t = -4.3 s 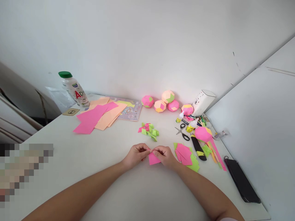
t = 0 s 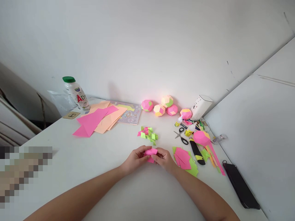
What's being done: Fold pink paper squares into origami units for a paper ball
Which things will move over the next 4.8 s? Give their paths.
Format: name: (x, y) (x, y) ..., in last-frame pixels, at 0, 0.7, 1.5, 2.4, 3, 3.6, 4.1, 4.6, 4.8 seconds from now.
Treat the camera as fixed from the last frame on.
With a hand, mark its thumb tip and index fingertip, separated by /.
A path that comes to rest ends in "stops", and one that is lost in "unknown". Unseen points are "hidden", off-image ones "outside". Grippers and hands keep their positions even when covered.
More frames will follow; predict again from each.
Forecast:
left hand: (150, 155)/(153, 149) (151, 154)/(154, 149) (152, 155)/(157, 152) (152, 157)/(150, 164) (152, 156)/(154, 160) (152, 156)/(152, 162) (152, 156)/(151, 161) (152, 155)/(152, 159) (151, 154)/(152, 159)
right hand: (152, 155)/(150, 154) (154, 154)/(150, 154) (153, 154)/(152, 156) (153, 156)/(151, 152) (154, 154)/(152, 153) (155, 152)/(155, 154) (158, 148)/(156, 154) (157, 151)/(156, 154) (154, 153)/(153, 154)

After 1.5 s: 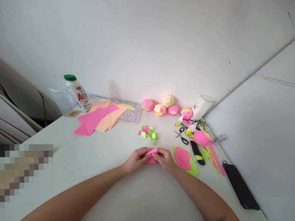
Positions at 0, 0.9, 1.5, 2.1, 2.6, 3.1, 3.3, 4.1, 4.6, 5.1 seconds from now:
small pink paper square: (152, 155) (151, 158) (151, 157) (151, 157) (151, 156) (152, 157) (151, 158) (150, 160) stops
left hand: (152, 155)/(157, 151) (153, 156)/(150, 163) (152, 155)/(154, 159) (152, 155)/(152, 161) (152, 155)/(151, 160) (152, 154)/(152, 159) (152, 154)/(152, 158) (152, 153)/(153, 159) (151, 153)/(148, 156) (150, 152)/(149, 153)
right hand: (153, 154)/(152, 156) (153, 156)/(151, 151) (154, 153)/(152, 153) (155, 152)/(156, 154) (158, 148)/(156, 153) (157, 150)/(157, 154) (154, 153)/(153, 153) stops

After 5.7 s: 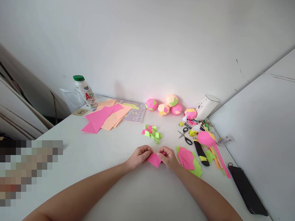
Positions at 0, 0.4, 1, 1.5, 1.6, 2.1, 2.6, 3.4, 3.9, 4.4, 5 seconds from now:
small pink paper square: (154, 160) (154, 160) (154, 161) (152, 160) (152, 160) (155, 158) (156, 157) (158, 151) (158, 151) (156, 153) (154, 149)
left hand: (152, 151)/(152, 155) (152, 151)/(153, 154) (155, 154)/(152, 157) (154, 153)/(150, 156) (154, 153)/(151, 156) (153, 151)/(150, 155) (154, 151)/(151, 154) (153, 150)/(151, 148) (153, 150)/(152, 152) (156, 155)/(158, 154) (152, 147)/(151, 149)
right hand: (158, 153)/(159, 156) (158, 153)/(158, 156) (158, 153)/(159, 155) (162, 150)/(163, 152) (159, 151)/(160, 151) (160, 152)/(162, 154) (161, 149)/(163, 152) (157, 155)/(156, 152) (157, 156)/(156, 153) (159, 150)/(161, 153) (157, 155)/(158, 156)

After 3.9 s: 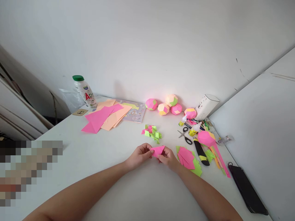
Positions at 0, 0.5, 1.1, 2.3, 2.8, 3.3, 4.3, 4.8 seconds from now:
small pink paper square: (158, 151) (155, 152) (154, 149) (152, 151) (151, 152) (153, 151) stops
left hand: (153, 150)/(152, 152) (156, 154)/(158, 153) (152, 147)/(151, 149) (152, 146)/(154, 153) (152, 145)/(153, 155) (153, 151)/(154, 156) stops
right hand: (157, 156)/(156, 153) (159, 150)/(160, 152) (157, 155)/(158, 156) (156, 158)/(153, 148) (153, 162)/(152, 152) (155, 157)/(153, 153) (158, 152)/(158, 153) (158, 152)/(158, 152)

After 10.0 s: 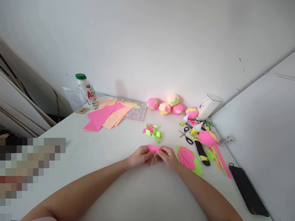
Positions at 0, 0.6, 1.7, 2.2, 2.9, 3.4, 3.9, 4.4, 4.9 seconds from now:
small pink paper square: (154, 149) (156, 149) (153, 150) (157, 149) (156, 149) (157, 151) (156, 154) stops
left hand: (156, 152)/(155, 157) (157, 153)/(157, 157) (156, 154)/(156, 156) (155, 153)/(153, 155) (155, 148)/(154, 146) (156, 153)/(156, 151) (156, 153)/(151, 153) (155, 155)/(159, 149) (154, 153)/(159, 147)

